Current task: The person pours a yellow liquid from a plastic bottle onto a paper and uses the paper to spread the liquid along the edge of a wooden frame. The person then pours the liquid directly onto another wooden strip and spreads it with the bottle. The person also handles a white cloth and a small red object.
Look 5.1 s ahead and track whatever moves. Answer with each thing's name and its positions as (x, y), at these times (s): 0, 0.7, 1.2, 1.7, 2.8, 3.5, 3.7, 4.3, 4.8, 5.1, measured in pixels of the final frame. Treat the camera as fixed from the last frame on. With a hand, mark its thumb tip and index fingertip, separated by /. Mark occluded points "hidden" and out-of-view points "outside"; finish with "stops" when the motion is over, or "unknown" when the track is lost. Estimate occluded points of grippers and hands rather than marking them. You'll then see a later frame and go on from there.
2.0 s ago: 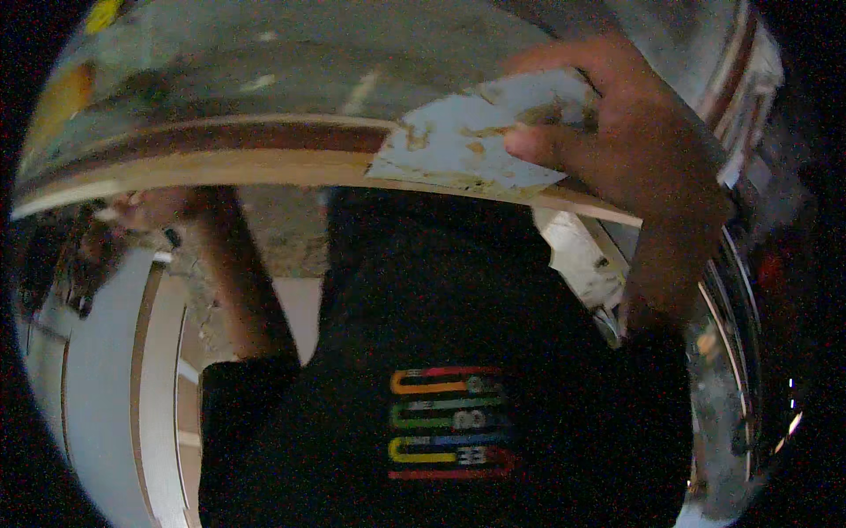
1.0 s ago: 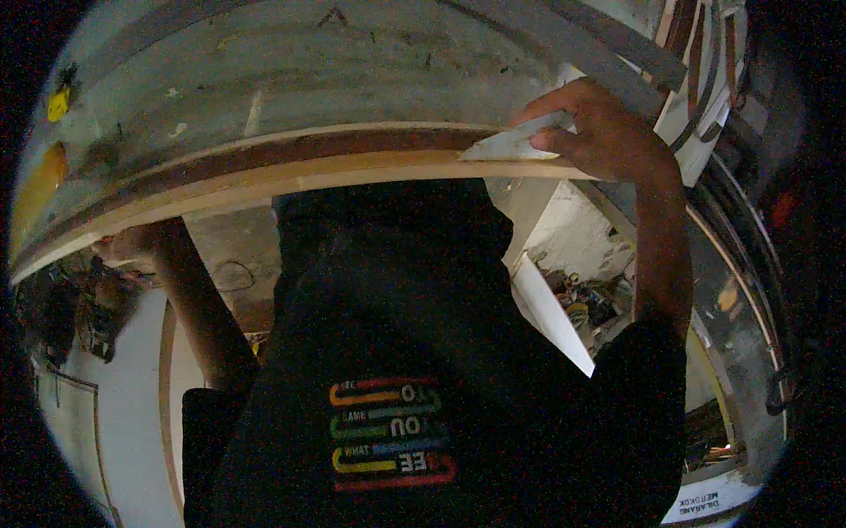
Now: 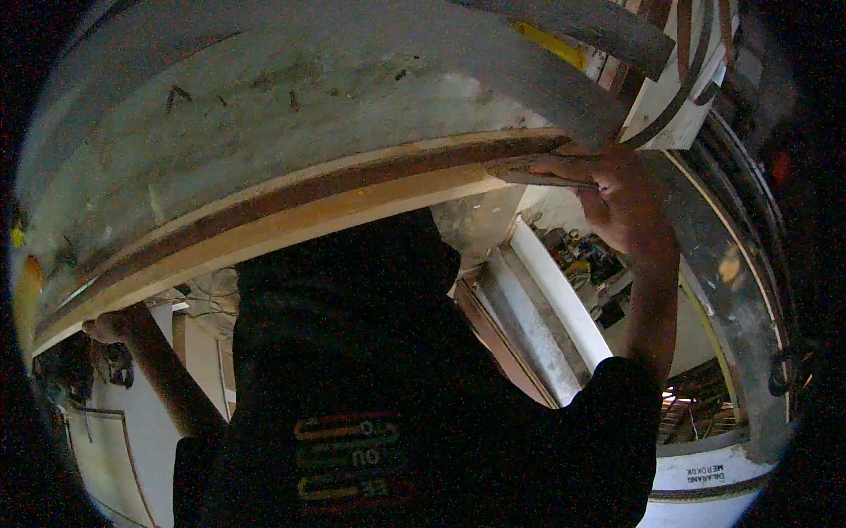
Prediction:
white glue-stained serrated spreader card: (542, 172) (526, 165) (524, 149) (442, 208) hidden hidden hidden hidden hidden hidden
left hand: (90, 297)/(96, 279) (86, 298)/(90, 277) (96, 276)/(101, 247) (49, 312)/(48, 334) unknown
right hand: (582, 176)/(564, 156) (565, 174)/(535, 157) (559, 164)/(544, 144) (456, 248)/(486, 175) unknown

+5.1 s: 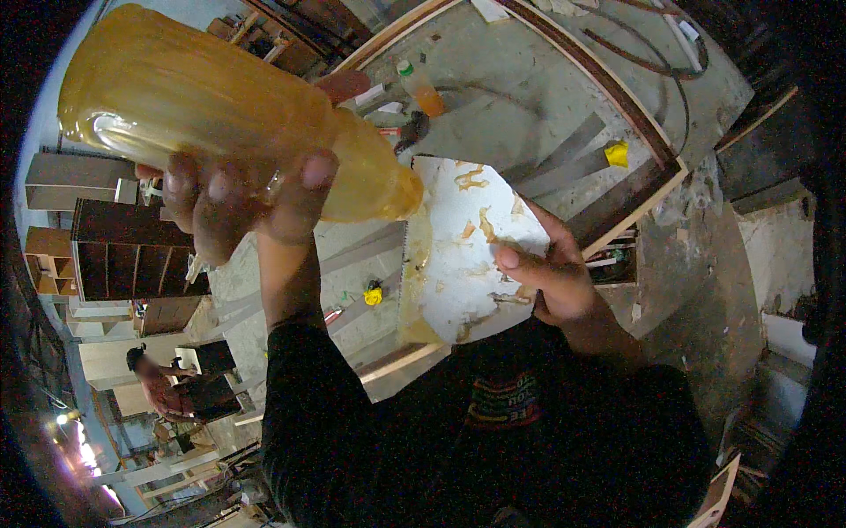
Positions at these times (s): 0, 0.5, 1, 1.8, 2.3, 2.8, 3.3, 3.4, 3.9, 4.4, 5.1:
white glue-stained serrated spreader card: (469, 251) (463, 235) (474, 225) (471, 233) (473, 232) (473, 232) (477, 225) (478, 223) (477, 220) (488, 199) (510, 207)
uncapped plastic bottle of yellow glue: (235, 125) (241, 109) (258, 110) (278, 112) (269, 128) (284, 134) (296, 158) (296, 160) (292, 183) (301, 223) (292, 282)
left hand: (357, 93)/(296, 145) (325, 82)/(270, 109) (315, 75)/(281, 99) (336, 72)/(310, 81) (282, 80)/(204, 117) (325, 91)/(286, 112) (336, 117)/(306, 130) (334, 119)/(307, 131) (300, 130)/(268, 165) (317, 174)/(300, 203) (301, 268)/(283, 269)
right hand: (493, 258)/(483, 198) (468, 269)/(466, 203) (478, 265)/(480, 190) (479, 265)/(480, 193) (478, 266)/(477, 192) (478, 267)/(480, 189) (485, 258)/(490, 186) (481, 256)/(486, 187) (485, 247)/(493, 187) (502, 217)/(510, 168) (535, 220)/(532, 186)

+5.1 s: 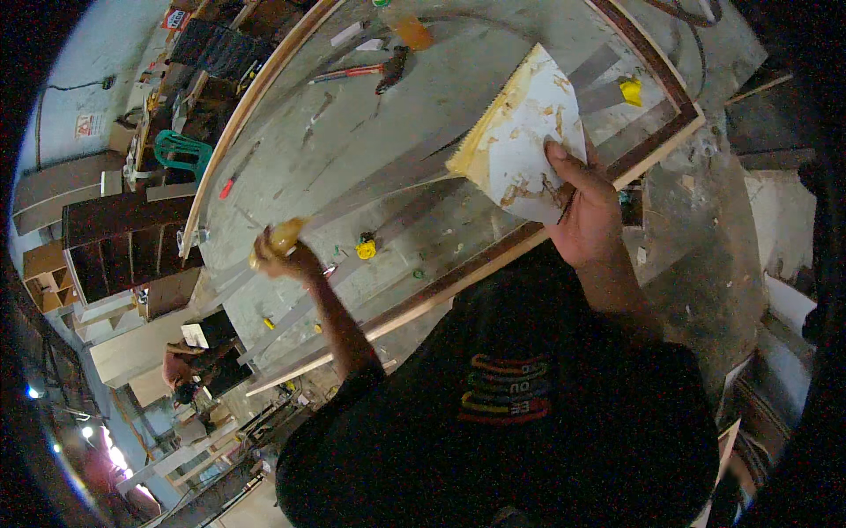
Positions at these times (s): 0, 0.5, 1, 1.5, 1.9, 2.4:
white glue-stained serrated spreader card: (524, 136) (564, 149) (580, 186) (655, 201) (686, 209) (695, 136)
uncapped plastic bottle of yellow glue: (280, 242) (267, 273) (271, 272) stops
left hand: (288, 225)/(269, 229) (261, 261)/(250, 274) (271, 257)/(265, 271) (282, 271)/(272, 291) (406, 243)/(391, 228) (489, 142)/(484, 124)
right hand: (556, 151)/(548, 112) (585, 167)/(576, 140) (592, 199)/(590, 185) (662, 212)/(663, 198) (694, 214)/(687, 204) (695, 139)/(691, 121)

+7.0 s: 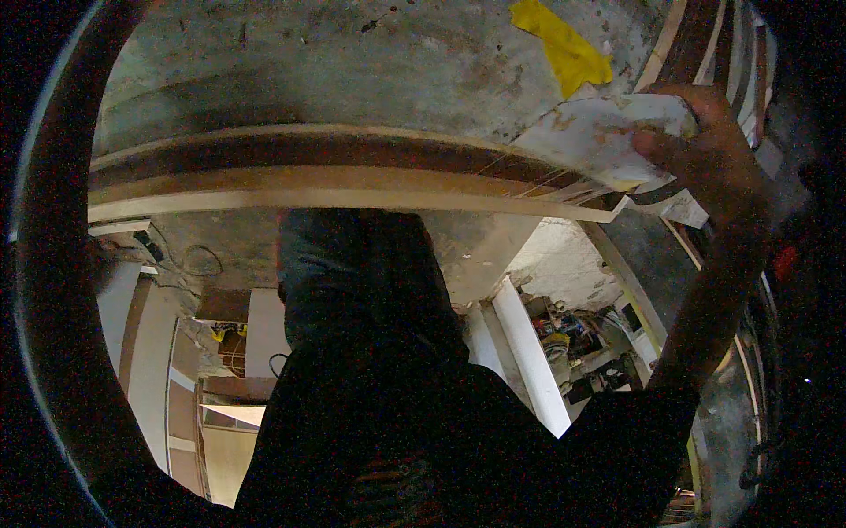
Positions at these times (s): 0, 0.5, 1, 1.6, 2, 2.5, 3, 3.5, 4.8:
white glue-stained serrated spreader card: (601, 139) (624, 205) (554, 204) (337, 154) (286, 150) (274, 130) (249, 142) (506, 293) (572, 196)
right hand: (619, 139)/(621, 103) (637, 199)/(650, 143) (557, 179)/(576, 116) (305, 138)/(372, 55) (287, 160)/(319, 113) (260, 141)/(293, 77) (219, 174)/(237, 93) (534, 307)/(580, 246) (581, 223)/(581, 174)

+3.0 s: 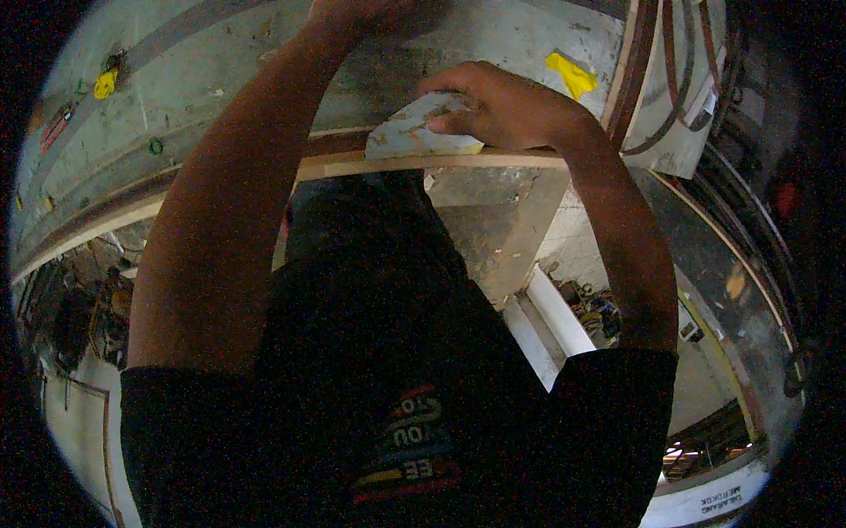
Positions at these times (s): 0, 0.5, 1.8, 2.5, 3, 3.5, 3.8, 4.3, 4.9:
white glue-stained serrated spreader card: (420, 128) (576, 192) (591, 144) outside hidden hidden hidden hidden hidden
left hand: outside outside outside (148, 227)/(142, 212) (247, 256)/(253, 252) (171, 265)/(176, 257) (160, 242)/(168, 234) (180, 221)/(191, 216) (187, 202)/(200, 192)
right hand: (430, 137)/(415, 98) (590, 194)/(601, 169) (599, 155)/(592, 135) (496, 11)/outside unknown

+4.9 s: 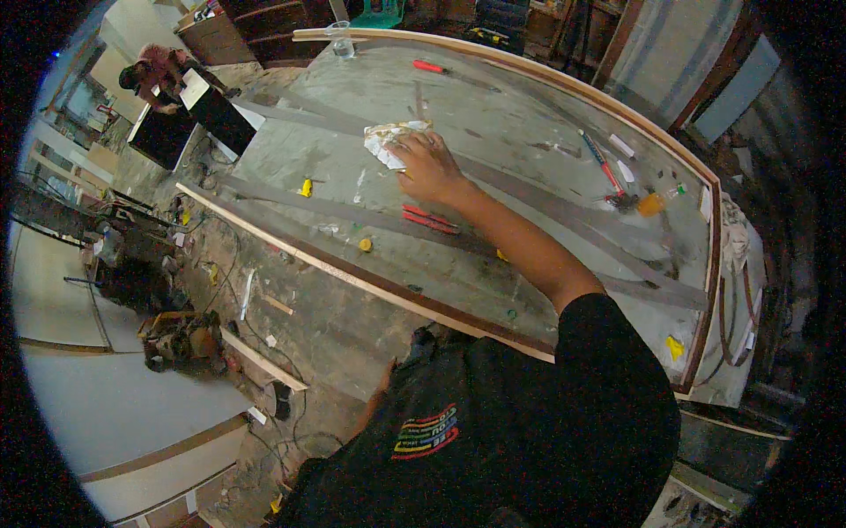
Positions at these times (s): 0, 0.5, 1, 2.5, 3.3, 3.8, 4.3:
green-capped bottle of orange liquid: (658, 201) (658, 201) (661, 188) (171, 221) (189, 116) (213, 109) (247, 46)
left hand: (390, 356)/(400, 358) (373, 343)/(388, 343) (338, 384)/(350, 386) (244, 337)/(251, 339) (175, 244)/(174, 250) (194, 182)/(195, 186) (230, 92)/(231, 95)
right hand: (399, 175)/(387, 144) (619, 186)/(654, 199) (648, 176)/(668, 175) (168, 224)/(174, 213) (195, 107)/(206, 102) (219, 102)/(225, 104) (248, 44)/(251, 48)

